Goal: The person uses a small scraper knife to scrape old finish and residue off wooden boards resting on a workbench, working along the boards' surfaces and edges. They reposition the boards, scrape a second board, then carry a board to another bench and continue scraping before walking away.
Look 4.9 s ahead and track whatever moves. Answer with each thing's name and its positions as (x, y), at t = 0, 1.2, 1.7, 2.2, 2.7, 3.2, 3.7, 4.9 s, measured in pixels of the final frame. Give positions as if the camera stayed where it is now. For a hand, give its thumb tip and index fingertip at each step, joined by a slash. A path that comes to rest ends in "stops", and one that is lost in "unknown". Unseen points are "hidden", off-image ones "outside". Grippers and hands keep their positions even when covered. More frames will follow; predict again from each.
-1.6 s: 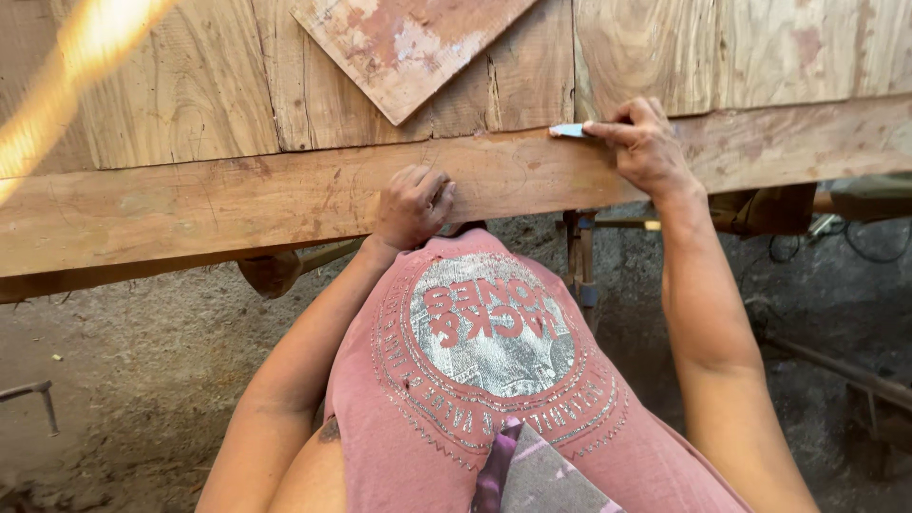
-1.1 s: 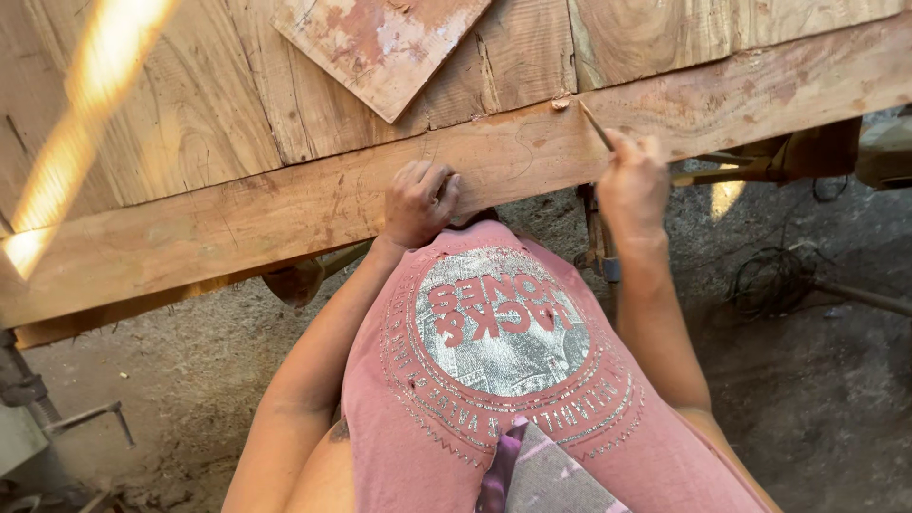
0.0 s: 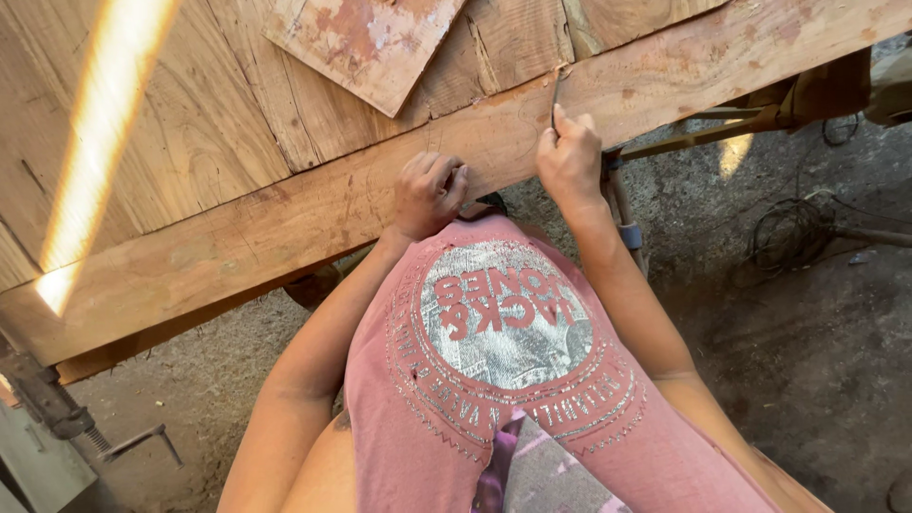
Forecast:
dark scraper knife: (556, 103) (565, 85) (547, 21) outside stops
left hand: (465, 170)/(457, 170) (462, 164)/(455, 165) (446, 158)/(440, 156) (264, 136)/(263, 157) (269, 135)/(265, 153) stops
right hand: (552, 132)/(557, 111) (563, 116)/(559, 93) (569, 43)/(561, 12) outside outside outside outside outside

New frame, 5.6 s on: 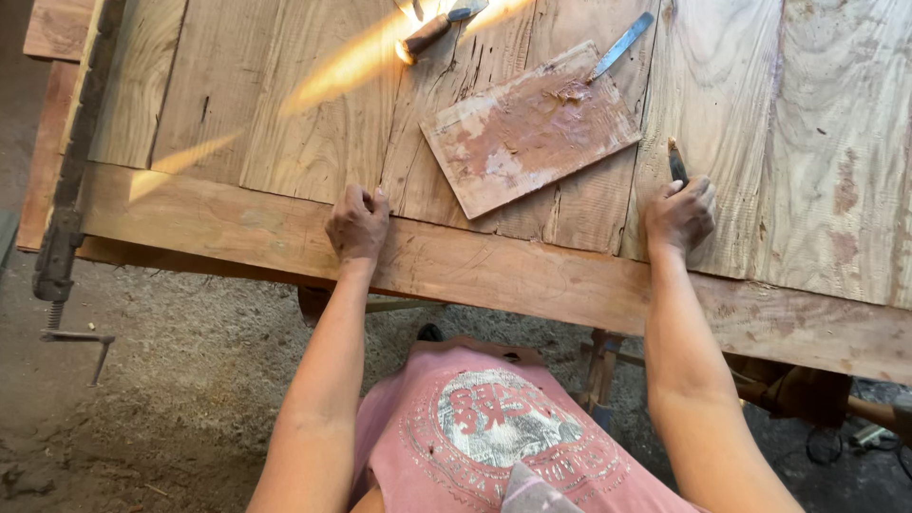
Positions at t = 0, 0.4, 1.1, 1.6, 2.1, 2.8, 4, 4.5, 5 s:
dark scraper knife: (677, 164) (678, 165) (678, 165) (677, 167) (677, 166) (678, 166) (675, 171) (612, 138) (603, 119)
left hand: (379, 189)/(366, 200) (378, 189)/(365, 201) (376, 188)/(366, 201) (376, 189)/(366, 202) (373, 190)/(364, 202) (373, 190)/(363, 202) (397, 255)/(380, 232) (456, 252)/(438, 219) (477, 223)/(452, 171)
right hand: (681, 171)/(695, 173) (680, 173)/(695, 176) (680, 175)/(693, 179) (680, 177)/(693, 179) (680, 173)/(692, 177) (679, 174)/(693, 178) (678, 190)/(685, 186) (624, 160)/(622, 145) (608, 133)/(611, 122)

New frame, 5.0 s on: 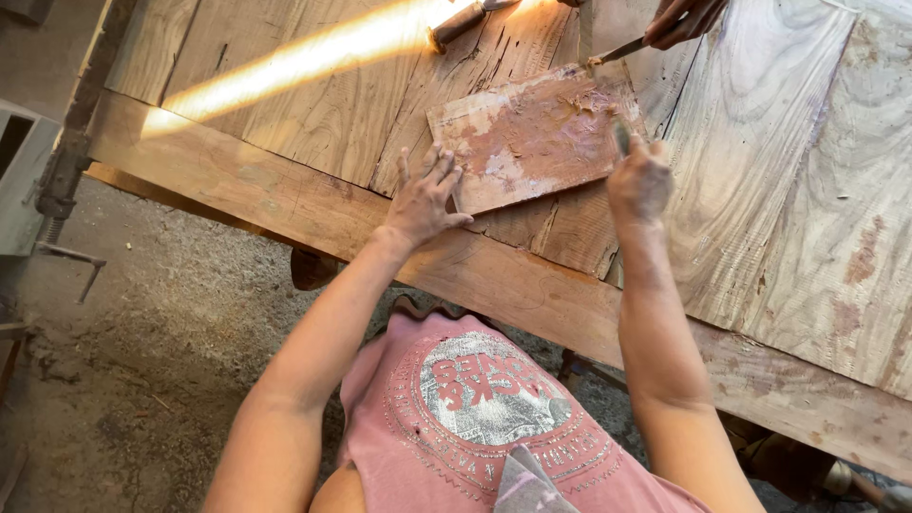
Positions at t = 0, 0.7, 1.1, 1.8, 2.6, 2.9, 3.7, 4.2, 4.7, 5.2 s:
dark scraper knife: (623, 138) (578, 142) (560, 128) (658, 57) (609, 151) (615, 152) (537, 161) (579, 124) (682, 71) (676, 61)
left hand: (473, 221)/(458, 165) (466, 219)/(457, 166) (464, 187)/(455, 165) (469, 208)/(457, 169) (470, 210)/(460, 178) (472, 201)/(466, 167) (465, 192)/(464, 188) (461, 190)/(459, 187) (472, 212)/(459, 188) (475, 219)/(460, 172)
right hand: (624, 154)/(631, 143) (593, 149)/(589, 137) (576, 141)/(574, 118) (669, 64)/(668, 62) (618, 172)/(624, 154) (625, 162)/(632, 173) (558, 174)/(558, 155) (579, 141)/(581, 132) (694, 80)/(691, 65) (689, 83)/(684, 79)

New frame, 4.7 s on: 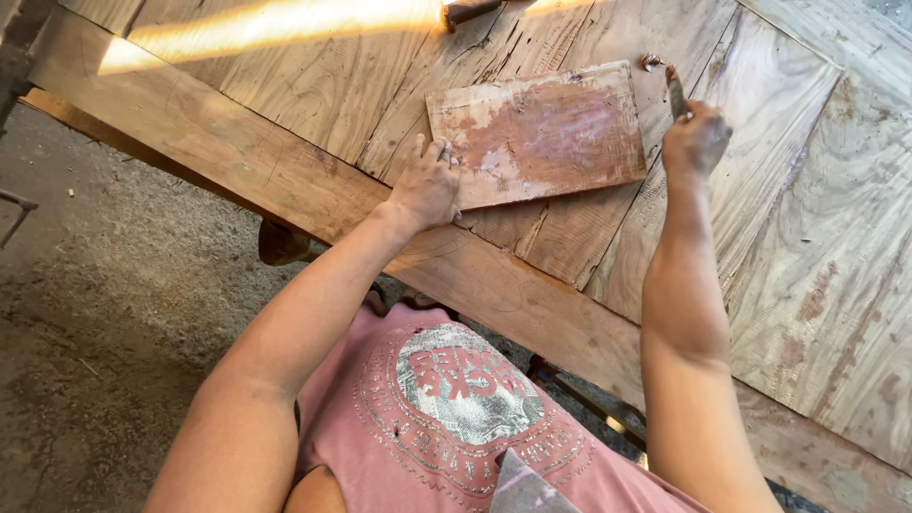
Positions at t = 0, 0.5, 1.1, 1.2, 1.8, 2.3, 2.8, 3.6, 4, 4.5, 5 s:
dark scraper knife: (675, 95) (670, 85) (674, 98) (689, 111) (658, 161) (491, 229) (294, 221) (11, 187) outside outside outside
small filler-stained wooden board: (537, 135) (537, 135) (537, 135) (534, 136) (521, 172) (114, 317) outside outside outside outside outside
left hand: (455, 205)/(446, 179) (458, 212)/(448, 163) (457, 211)/(455, 161) (457, 202)/(449, 152) (434, 186)/(426, 183) (111, 378)/(103, 343) outside outside outside outside outside
right hand: (685, 106)/(684, 91) (679, 108)/(675, 104) (680, 113)/(687, 97) (706, 129)/(713, 126) (651, 184)/(648, 189) (491, 250)/(497, 247) (302, 243)/(309, 227) (28, 192)/(35, 183) outside outside/(0, 35) outside

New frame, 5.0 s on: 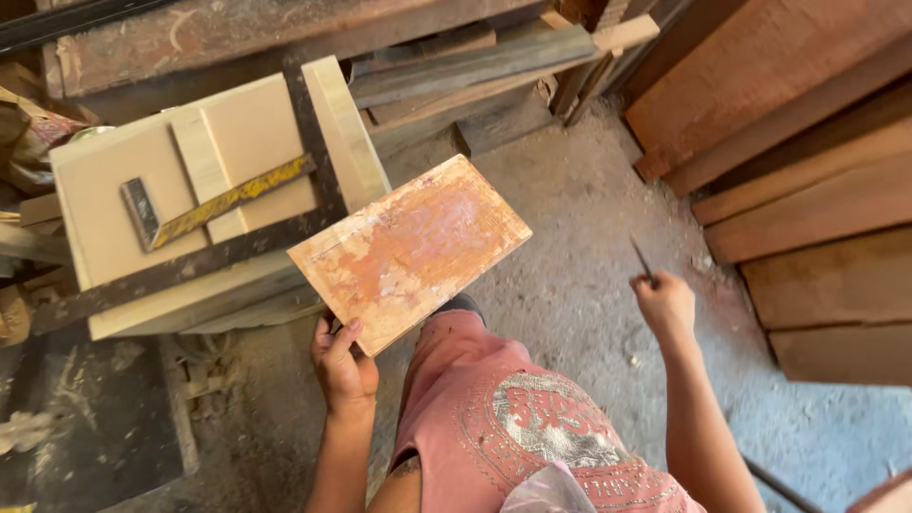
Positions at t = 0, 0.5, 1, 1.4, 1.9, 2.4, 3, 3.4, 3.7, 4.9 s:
dark scraper knife: (643, 264) outside outside outside outside outside outside outside outside outside
small filler-stained wooden board: (410, 252) (397, 96) (407, 89) (451, 39) outside outside stops
left hand: (358, 323)/(340, 291) (374, 166)/(350, 148) (429, 150)/(396, 154) (477, 97)/(438, 101) outside outside (523, 5)/(525, 11) (518, 13)/(522, 18) stops
right hand: (632, 279)/(641, 278) (546, 15)/(562, 23) outside outside outside outside outside outside stops

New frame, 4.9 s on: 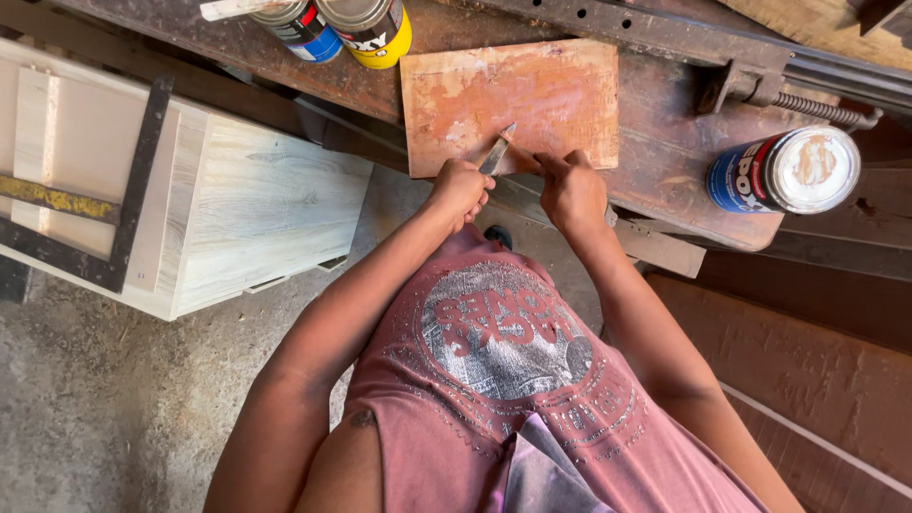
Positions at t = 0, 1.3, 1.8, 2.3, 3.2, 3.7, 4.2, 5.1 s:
dark scraper knife: (524, 155) (501, 163) (527, 143) (519, 168) (526, 145) (529, 148) (499, 176) (543, 137)
left hand: (486, 177)/(491, 184) (469, 170)/(468, 168) (472, 179)/(469, 171) (477, 178)/(472, 176) (470, 176)/(464, 172) (461, 184)/(467, 173) (464, 174)/(464, 165) (467, 182)/(456, 164)
right hand: (543, 179)/(532, 166) (536, 176)/(526, 162) (545, 170)/(533, 154) (531, 180)/(523, 165) (536, 173)/(525, 160) (543, 177)/(535, 162) (535, 184)/(524, 171) (564, 158)/(560, 132)

